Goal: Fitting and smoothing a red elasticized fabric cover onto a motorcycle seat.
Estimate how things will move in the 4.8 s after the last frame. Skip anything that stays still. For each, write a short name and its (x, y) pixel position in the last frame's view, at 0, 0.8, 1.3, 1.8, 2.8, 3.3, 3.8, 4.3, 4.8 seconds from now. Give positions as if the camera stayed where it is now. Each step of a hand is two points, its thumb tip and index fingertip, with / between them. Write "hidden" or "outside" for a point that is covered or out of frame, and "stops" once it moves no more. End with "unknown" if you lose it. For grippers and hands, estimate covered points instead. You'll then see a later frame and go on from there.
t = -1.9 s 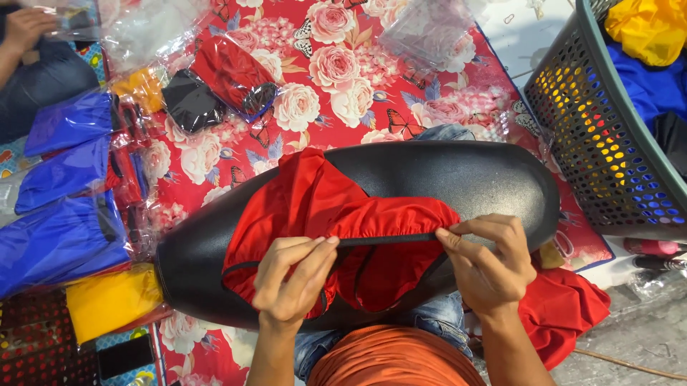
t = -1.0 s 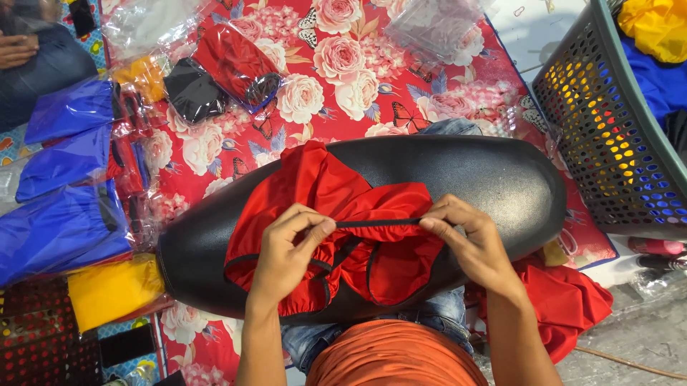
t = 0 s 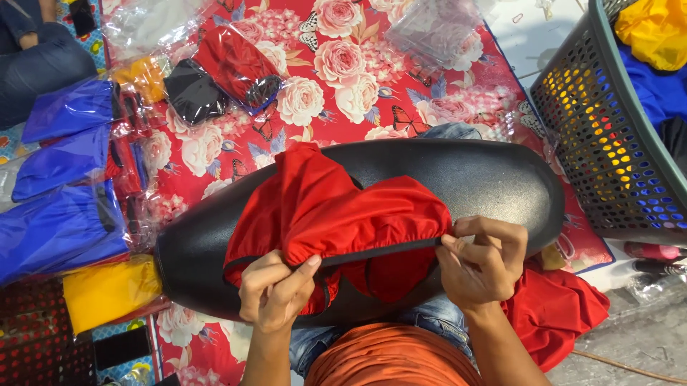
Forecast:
left hand: (300, 247)/(313, 260) (341, 234)/(346, 238) (331, 241)/(326, 242) (341, 241)/(335, 234) (352, 249)/(346, 246) (363, 271)/(344, 282) (397, 255)/(396, 251) (343, 241)/(344, 241) (343, 241)/(347, 231)
right hand: (446, 222)/(452, 244) (442, 231)/(447, 237) (465, 220)/(469, 224) (429, 235)/(428, 222) (426, 237)/(433, 227) (458, 231)/(467, 255) (426, 245)/(434, 261) (463, 230)/(468, 238) (439, 235)/(445, 229)

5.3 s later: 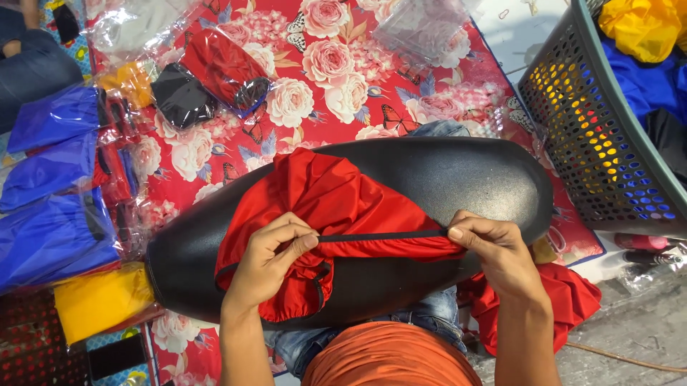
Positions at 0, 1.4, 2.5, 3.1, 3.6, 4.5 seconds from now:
left hand: (317, 234)/(324, 245) (389, 241)/(392, 241) (347, 231)/(344, 236) (355, 236)/(351, 229) (334, 227)/(338, 240) (392, 253)/(394, 252)
right hand: (452, 228)/(449, 247) (431, 241)/(447, 262) (433, 231)/(438, 227) (433, 228)/(432, 221) (428, 223)/(423, 241) (443, 232)/(451, 254)

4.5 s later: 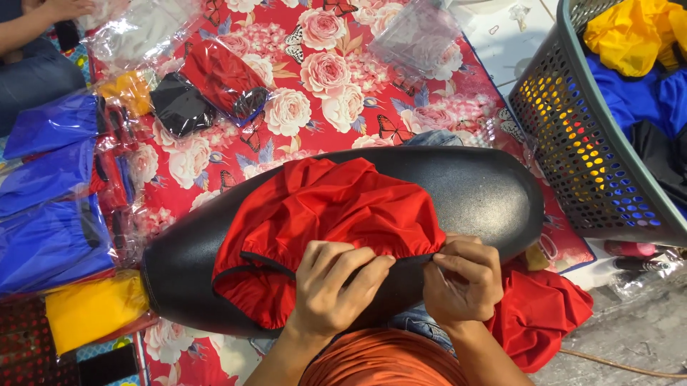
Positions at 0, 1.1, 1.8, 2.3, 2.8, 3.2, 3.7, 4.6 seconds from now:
red fabric seat cover with black elastic trim: (322, 225) (347, 252) (344, 251) (346, 252) (342, 241) (354, 245) (363, 239) (348, 249)
left hand: (387, 258)/(389, 257) (286, 239)/(281, 245) (293, 229)/(299, 247) (295, 240)/(302, 235) (368, 255)/(360, 240) (336, 234)/(333, 244) (285, 247)/(285, 254) (304, 265)/(304, 249)
right hand: (436, 238)/(443, 259) (438, 222)/(443, 225) (440, 223)/(434, 240) (424, 234)/(430, 231) (400, 242)/(412, 242) (421, 227)/(423, 231) (458, 223)/(463, 231) (412, 220)/(413, 205)

